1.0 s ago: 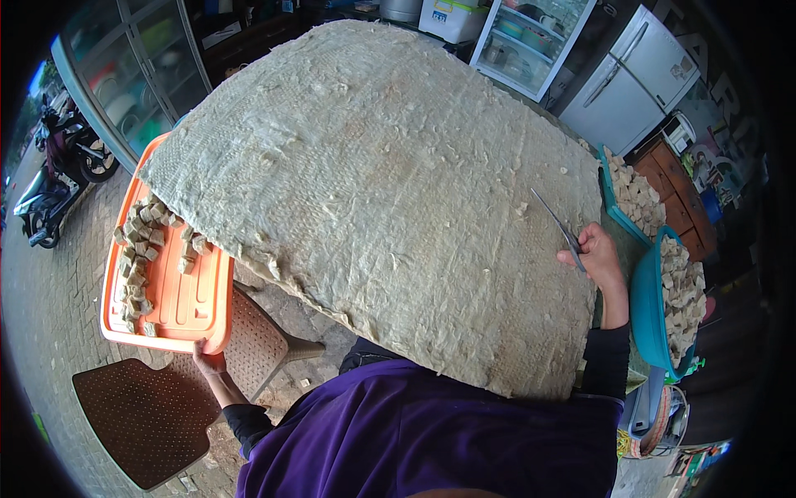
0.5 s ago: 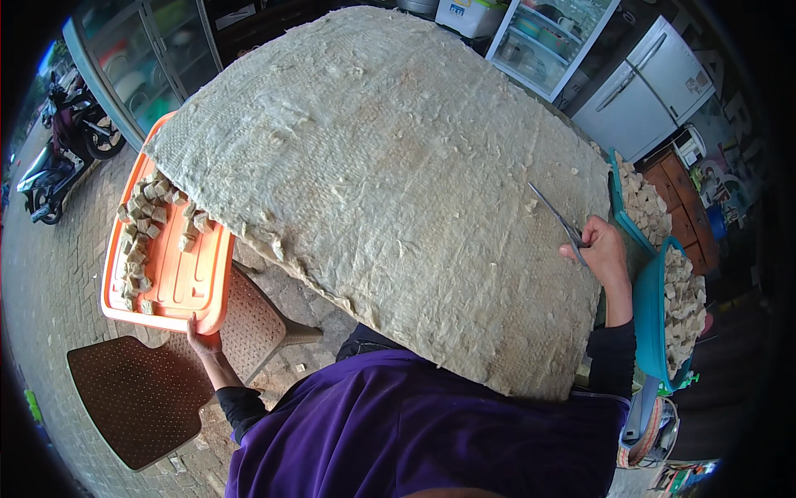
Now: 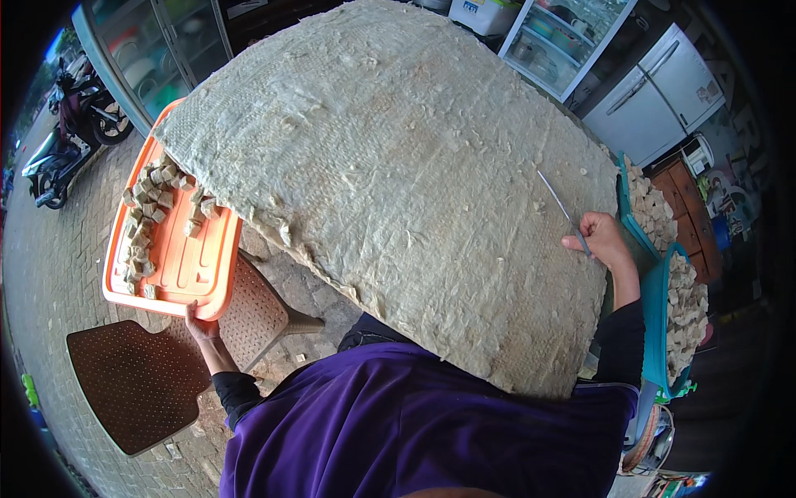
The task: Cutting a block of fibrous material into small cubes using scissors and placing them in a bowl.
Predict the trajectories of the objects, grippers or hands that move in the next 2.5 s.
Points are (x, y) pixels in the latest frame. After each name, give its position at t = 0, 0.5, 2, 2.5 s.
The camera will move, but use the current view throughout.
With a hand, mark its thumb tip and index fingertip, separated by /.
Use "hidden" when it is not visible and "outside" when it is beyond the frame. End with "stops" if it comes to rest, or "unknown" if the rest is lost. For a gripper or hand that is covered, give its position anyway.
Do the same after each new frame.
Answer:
orange plastic tray with cubes: (174, 224) (177, 231) (164, 210) (168, 203)
left hand: (192, 302)/(190, 288) (188, 299)/(189, 286) (187, 277)/(184, 267) (195, 271)/(195, 263)
right hand: (566, 241)/(588, 235) (605, 231)/(608, 239) (611, 252)/(618, 261) (610, 259)/(612, 269)

